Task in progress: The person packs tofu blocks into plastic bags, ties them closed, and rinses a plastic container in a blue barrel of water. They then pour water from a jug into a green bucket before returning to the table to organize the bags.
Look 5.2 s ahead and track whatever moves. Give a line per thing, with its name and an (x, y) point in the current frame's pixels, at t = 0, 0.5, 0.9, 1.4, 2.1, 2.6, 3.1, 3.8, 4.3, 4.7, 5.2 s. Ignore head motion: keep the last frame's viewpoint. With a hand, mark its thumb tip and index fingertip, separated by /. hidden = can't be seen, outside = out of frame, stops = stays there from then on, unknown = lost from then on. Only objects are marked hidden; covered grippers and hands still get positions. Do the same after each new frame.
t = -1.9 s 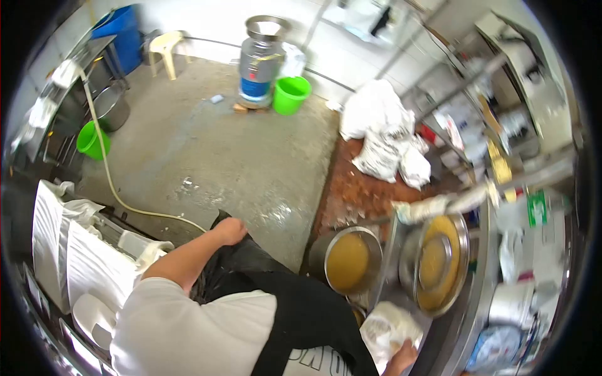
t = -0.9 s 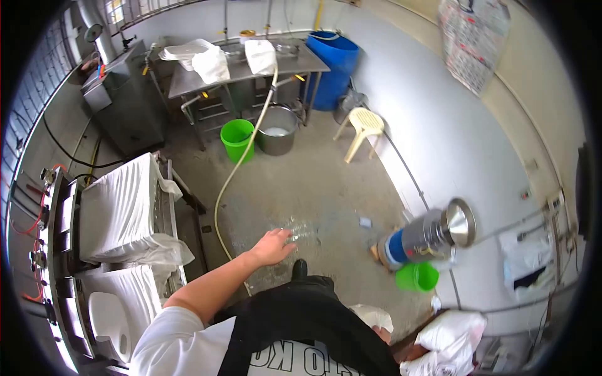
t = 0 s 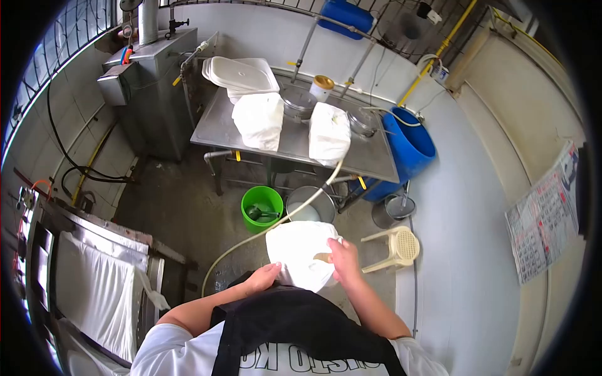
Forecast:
white plastic bag of tofu: (301, 254) (304, 125) (312, 102) (305, 104) (305, 109) (305, 109) (302, 115) (296, 118) (293, 128) stops
left hand: (279, 262)/(277, 265) (280, 136)/(282, 141) (289, 108)/(287, 117) (291, 122)/(285, 120) (298, 112)/(290, 110) (298, 111)/(295, 105) (301, 103)/(297, 102) (293, 118)/(287, 121) (211, 165)/(209, 172) (210, 180)/(210, 189) (247, 250)/(249, 258)
right hand: (330, 238)/(329, 243) (317, 95)/(317, 101) (321, 79)/(321, 84) (351, 108)/(352, 110) (342, 109)/(349, 105) (320, 107)/(320, 103) (308, 100)/(306, 98) (302, 101)/(304, 98) (265, 83)/(260, 77) (256, 90)/(256, 91) (245, 104)/(256, 108)

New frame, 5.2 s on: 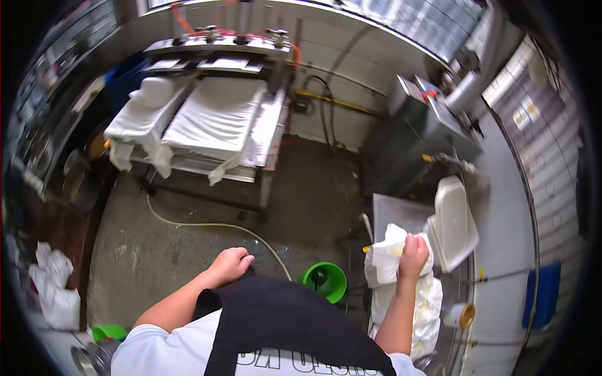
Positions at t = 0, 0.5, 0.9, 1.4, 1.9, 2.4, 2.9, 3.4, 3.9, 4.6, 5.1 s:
white plastic bag of tofu: (393, 256) (161, 241) (87, 224) (66, 166) (59, 130) (53, 119) (54, 118) (59, 112) (63, 122) stops
left hand: (252, 256)/(247, 259) (156, 254)/(159, 260) (86, 248)/(98, 247) (67, 196)/(75, 194) (58, 147)/(63, 148) (57, 132)/(63, 134) (60, 124)/(60, 131) (56, 119)/(52, 120) (56, 133)/(54, 134) (51, 134)/(50, 136) (58, 122)/(55, 123)
right hand: (411, 233)/(409, 246) (174, 224)/(178, 230) (69, 192)/(73, 196) (47, 142)/(53, 142) (52, 117)/(55, 118) (48, 106)/(50, 107) (47, 110)/(46, 110) (52, 106)/(52, 107) (65, 114)/(66, 115) (73, 104)/(73, 102) (64, 111)/(63, 110)

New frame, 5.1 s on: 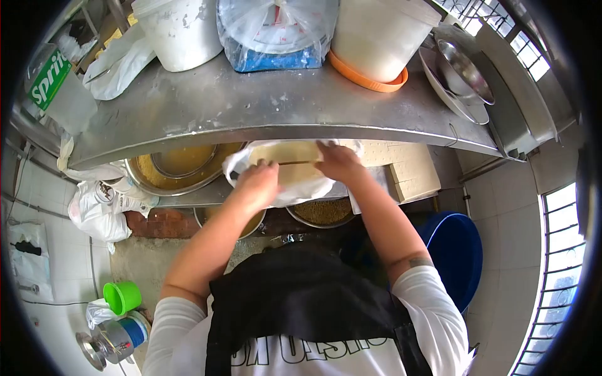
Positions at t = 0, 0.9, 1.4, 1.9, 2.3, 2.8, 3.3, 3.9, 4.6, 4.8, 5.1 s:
white plastic bag of tofu: (287, 171) (299, 174) (299, 174) (299, 174) (299, 174) (299, 174) (299, 180) (288, 174) stops
long tofu block: (374, 158) (374, 158) (374, 158) (368, 155) (373, 200) (305, 168) (291, 156) stops
long tofu block: (374, 146) (374, 146) (374, 146) (374, 146) (374, 146) (374, 146) (374, 146) (366, 149) (373, 171) (376, 192) (390, 228)
left hand: (277, 188)/(270, 166) (331, 197)/(328, 190) (372, 178)/(359, 169) (360, 147)/(347, 151) (371, 210)/(361, 198) (280, 157)/(267, 147) (255, 165)/(238, 155) (367, 146)/(350, 142) (381, 163)/(366, 160) (384, 200)/(373, 205) (368, 192)/(369, 195)

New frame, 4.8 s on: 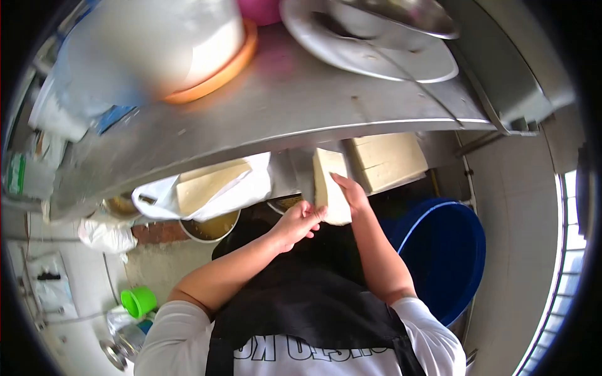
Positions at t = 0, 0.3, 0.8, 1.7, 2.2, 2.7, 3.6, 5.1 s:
white plastic bag of tofu: (207, 190) (207, 190) (207, 190) (207, 190) (220, 190) (212, 187) stops
long tofu block: (331, 186) (314, 247) (191, 162) (199, 171) (208, 168) (208, 168) (208, 168) hidden
long tofu block: (391, 164) (391, 164) (391, 164) (391, 164) (391, 164) (385, 155) (372, 152) (207, 163)
left hand: (322, 204)/(316, 208) (255, 216)/(282, 209) (156, 164)/(163, 156) (166, 188)/(159, 147) (160, 215)/(162, 182) (212, 222)/(213, 215) (244, 246)/(241, 237) (177, 163)/(169, 147)
right hand: (332, 174)/(325, 172) (314, 246)/(297, 220) (216, 131)/(212, 128) (222, 166)/(214, 125) (244, 150)/(240, 135) (404, 136)/(414, 133) (392, 144)/(401, 138) (238, 144)/(239, 121)

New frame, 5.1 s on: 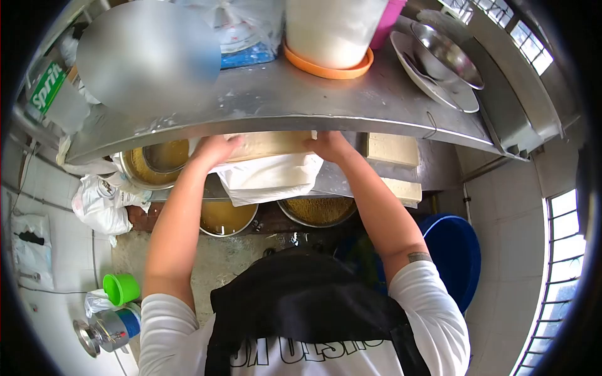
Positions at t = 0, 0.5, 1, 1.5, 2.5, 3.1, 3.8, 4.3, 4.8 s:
white plastic bag of tofu: (270, 171) (270, 171) (270, 171) (270, 171) (270, 171) (265, 165) (255, 168) (262, 171) (268, 169)
long tofu block: (392, 152) (392, 156) (390, 157) (393, 154) (267, 167) (262, 144) hidden hidden hidden
left hand: (240, 138)/(230, 122) (259, 181)/(255, 164) (274, 227)/(269, 219) (322, 205)/(315, 196) (236, 159)/(225, 152) (200, 132)/(203, 130) (279, 136)/(283, 136) (252, 136)/(251, 137) (252, 153)/(255, 147)
right hand: (306, 133)/(310, 115) (405, 156)/(415, 156) (406, 149)/(410, 147) (395, 148)/(404, 139) (303, 155)/(308, 143) (314, 106)/(315, 98) (248, 115)/(251, 112) (268, 150)/(269, 149) (263, 146)/(269, 151)

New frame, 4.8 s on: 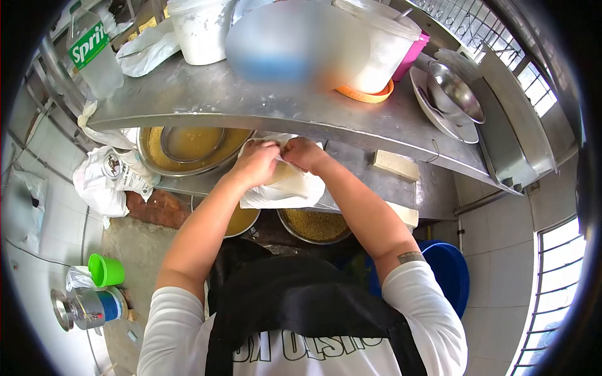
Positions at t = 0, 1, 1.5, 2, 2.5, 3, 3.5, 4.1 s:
left hand: (272, 157)/(275, 152) (286, 176)/(286, 175) (286, 150)/(285, 152) (279, 158)/(284, 154) (280, 155)/(281, 152) (277, 160)/(279, 157) (276, 161)/(276, 156) (271, 155)/(267, 152)
right hand: (282, 153)/(286, 158) (285, 152)/(286, 156) (289, 155)/(289, 160) (288, 156)/(287, 160) (287, 154)/(288, 155) (287, 158)/(289, 162) (290, 159)/(290, 156) (292, 162)/(293, 158)

